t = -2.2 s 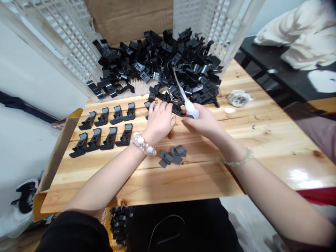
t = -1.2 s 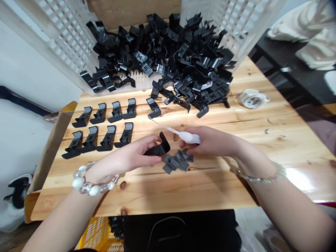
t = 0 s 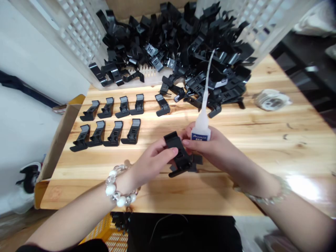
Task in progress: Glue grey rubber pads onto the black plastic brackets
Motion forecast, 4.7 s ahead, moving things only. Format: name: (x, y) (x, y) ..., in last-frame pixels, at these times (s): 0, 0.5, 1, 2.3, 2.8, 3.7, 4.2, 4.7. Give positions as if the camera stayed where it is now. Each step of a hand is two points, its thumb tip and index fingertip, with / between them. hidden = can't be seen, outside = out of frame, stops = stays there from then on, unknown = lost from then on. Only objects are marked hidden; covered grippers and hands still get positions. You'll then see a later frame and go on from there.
white glue bottle with long nozzle: (201, 132) (209, 126) (204, 133) (201, 140) (200, 137) (200, 137) (207, 127) (219, 114)
black plastic bracket: (177, 153) (171, 146) (171, 144) (169, 141) (169, 143) (172, 145) (169, 140) (169, 140)
grey rubber pad: hidden (185, 136) (179, 142) (179, 143) (184, 144) (175, 148) (171, 143) (171, 143)
left hand: (181, 147)/(185, 145) (171, 139)/(176, 139) (183, 146)/(179, 145) (178, 141)/(178, 141) (179, 145)/(176, 143) (175, 155)/(186, 134) (173, 141)/(180, 131) (174, 141)/(177, 133)
right hand: (182, 145)/(189, 138) (186, 134)/(195, 131) (183, 140)/(192, 138) (181, 148)/(183, 139) (183, 146)/(183, 139) (177, 146)/(186, 137) (196, 123)/(199, 126) (214, 110)/(219, 113)

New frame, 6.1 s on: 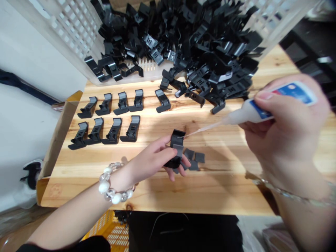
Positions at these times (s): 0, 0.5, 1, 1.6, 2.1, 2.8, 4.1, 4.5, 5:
white glue bottle with long nozzle: (270, 103) (269, 104) (272, 103) (282, 100) (207, 124) (199, 138) (204, 132) (203, 135) (203, 138)
black plastic bracket: (175, 148) (176, 149) (175, 149) (175, 148) (174, 140) (176, 142) (180, 147) (178, 151) (178, 153)
grey rubber pad: (177, 150) (178, 150) (178, 150) (178, 149) (176, 144) (177, 143) stops
left hand: (181, 150)/(186, 144) (182, 149)/(186, 144) (182, 149)/(186, 145) (180, 149)/(184, 146) (178, 143)/(180, 137) (180, 144)/(182, 140) (184, 150)/(186, 146) (184, 146)/(184, 150) (184, 145)/(182, 153)
right hand: (250, 101)/(269, 98) (249, 101)/(263, 102) (254, 101)/(274, 98) (263, 96)/(282, 93) (195, 133)/(210, 122) (179, 145)/(186, 143) (184, 139)/(192, 134) (184, 142)/(191, 137) (184, 145)/(190, 141)

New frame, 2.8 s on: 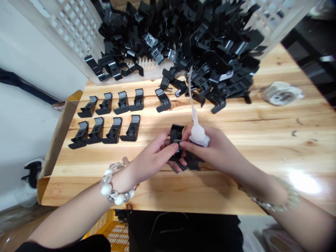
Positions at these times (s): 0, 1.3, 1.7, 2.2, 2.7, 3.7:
white glue bottle with long nozzle: (199, 137) (204, 132) (203, 134) (203, 138) (199, 138) (207, 133)
black plastic bracket: (176, 141) (180, 147) (178, 151) (178, 152) stops
left hand: (180, 143)/(182, 139) (184, 150)/(186, 145) (184, 145)/(184, 149) (184, 144)/(182, 152) (182, 147)/(182, 151) (182, 142)/(181, 144)
right hand: (179, 145)/(186, 142) (184, 138)/(193, 133) (184, 141)/(191, 136) (184, 144)/(190, 140) (180, 148)/(187, 142) (185, 149)/(190, 140)

